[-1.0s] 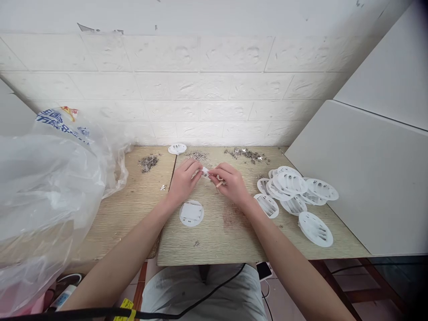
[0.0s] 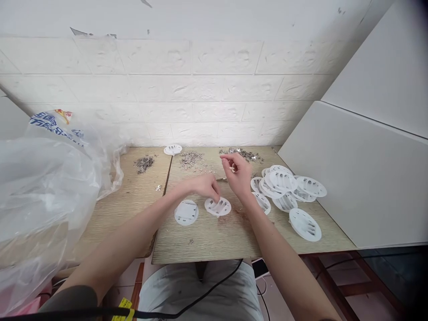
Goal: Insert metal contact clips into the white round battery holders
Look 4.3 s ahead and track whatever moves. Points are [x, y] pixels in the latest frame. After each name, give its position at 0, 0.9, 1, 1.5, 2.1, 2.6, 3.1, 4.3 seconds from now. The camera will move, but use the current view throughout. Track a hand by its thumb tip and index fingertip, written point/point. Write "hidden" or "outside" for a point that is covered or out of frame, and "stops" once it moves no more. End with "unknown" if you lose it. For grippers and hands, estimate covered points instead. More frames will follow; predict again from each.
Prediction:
white round battery holder: [187, 212] [187, 212] [187, 212] [185, 215] [201, 181] [192, 169] [182, 168] [192, 174]
thin wooden stick: [227, 158] [226, 165] [224, 168] hidden hidden [229, 163] [229, 163] [224, 168]
left hand: [218, 201]/[216, 203] [215, 203]/[217, 200] [217, 201]/[218, 200] [203, 216]/[207, 200] [201, 183]/[210, 170] [183, 158]/[194, 159] [190, 167]/[187, 166] [198, 171]/[199, 171]
right hand: [226, 159]/[220, 159] [224, 166]/[220, 165] [225, 169]/[221, 169] [234, 169]/[229, 167] [232, 168]/[226, 160] [231, 165]/[228, 166] [228, 166]/[223, 167] [212, 171]/[213, 171]

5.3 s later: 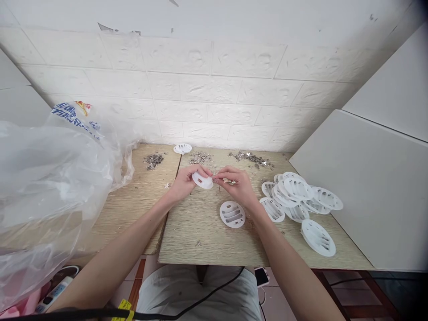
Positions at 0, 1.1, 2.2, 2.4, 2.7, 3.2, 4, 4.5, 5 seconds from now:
white round battery holder: [203, 180] [201, 181] [210, 179] [210, 181] [211, 188] [210, 187] [207, 189] [212, 174] [204, 172]
left hand: [207, 179]/[207, 179] [209, 181]/[206, 180] [215, 178]/[214, 169] [216, 180]/[213, 174] [215, 180]/[212, 180] [213, 176]/[213, 178] [214, 182]/[214, 180] [208, 170]/[214, 168] [198, 159]/[205, 166]
right hand: [214, 179]/[211, 180] [212, 182]/[208, 184] [220, 173]/[217, 174] [219, 175]/[215, 177] [215, 180]/[215, 183] [215, 178]/[213, 179] [210, 180]/[211, 178] [222, 168]/[221, 169] [222, 175]/[219, 178]

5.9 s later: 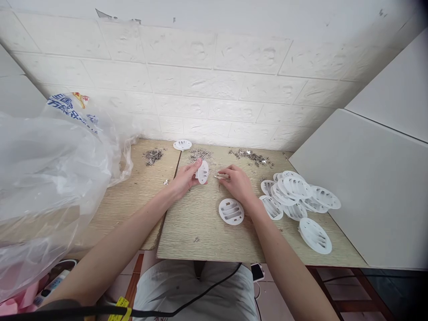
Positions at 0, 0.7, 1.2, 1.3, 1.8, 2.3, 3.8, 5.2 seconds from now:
white round battery holder: [203, 172] [203, 172] [205, 170] [206, 171] [206, 170] [206, 172] [208, 172] [206, 190]
thin wooden stick: [220, 177] [219, 171] [225, 168] [225, 167] [228, 167] [225, 167] [225, 165] [220, 175]
left hand: [202, 158]/[207, 169] [202, 159]/[206, 169] [201, 159]/[207, 165] [202, 159]/[207, 165] [203, 160]/[207, 165] [206, 163]/[209, 167] [207, 165]/[210, 165] [207, 182]/[207, 181]
right hand: [221, 179]/[218, 174] [217, 170]/[215, 170] [214, 169]/[214, 169] [216, 167]/[214, 169] [219, 165]/[218, 167] [218, 167]/[217, 168] [229, 165]/[221, 168] [210, 182]/[210, 183]

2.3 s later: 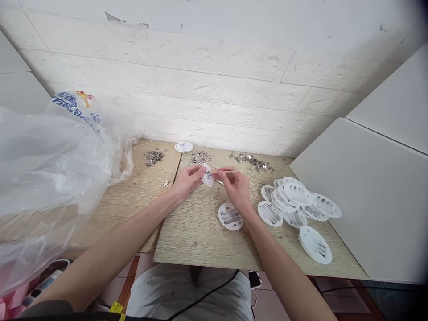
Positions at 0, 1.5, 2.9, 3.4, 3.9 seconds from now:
white round battery holder: [207, 175] [209, 175] [206, 193] [207, 196] [207, 198]
thin wooden stick: [226, 171] [226, 169] [220, 179] [217, 182] [226, 173]
left hand: [207, 166]/[209, 170] [208, 168]/[211, 168] [207, 185]/[207, 184] [208, 190]/[205, 191] [208, 191]/[206, 192]
right hand: [219, 171]/[217, 172] [230, 169]/[222, 172] [210, 185]/[210, 186] [212, 191]/[211, 193] [220, 174]/[219, 179]

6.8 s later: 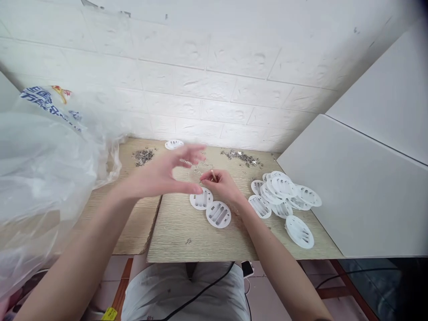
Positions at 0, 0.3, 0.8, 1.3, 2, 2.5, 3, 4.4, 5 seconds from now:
white round battery holder: [201, 198] [202, 195] [203, 180] [204, 180] [201, 176] [202, 177] [196, 171] stops
left hand: [189, 172]/[190, 151] [204, 211]/[210, 181] [204, 186]/[200, 170] [206, 188]/[208, 168] [200, 181]/[202, 166] [202, 182]/[204, 166] [196, 170]/[201, 163] [191, 164]/[197, 168] [191, 164]/[197, 167]
right hand: [203, 181]/[201, 182] [204, 185]/[200, 188] [207, 176]/[205, 177] [207, 173]/[207, 174] [206, 172]/[203, 171] [206, 170]/[208, 176] [212, 174]/[217, 179] [210, 177]/[202, 172] [210, 176]/[203, 172]

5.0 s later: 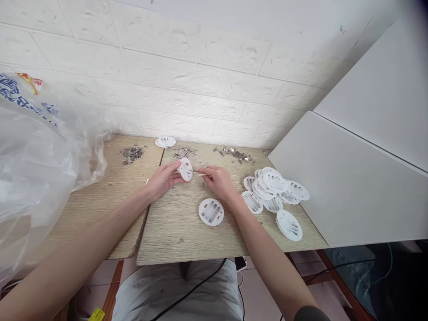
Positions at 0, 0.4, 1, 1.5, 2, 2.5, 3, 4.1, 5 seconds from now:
white round battery holder: [186, 169] [187, 169] [188, 172] [189, 173] [188, 170] [187, 170] [188, 172] [190, 172] [182, 204]
left hand: [182, 161]/[189, 165] [183, 162]/[190, 166] [185, 166]/[192, 169] [190, 170]/[194, 170] [183, 164]/[190, 167] [183, 163]/[190, 166] [185, 167]/[192, 170] [188, 172]/[191, 159] [185, 197]/[188, 198]
right hand: [203, 174]/[195, 170] [204, 173]/[196, 170] [202, 173]/[195, 172] [203, 174]/[195, 175] [203, 172]/[194, 171] [202, 172]/[194, 171] [202, 174]/[195, 174] [198, 167]/[200, 172] [206, 170]/[204, 171]

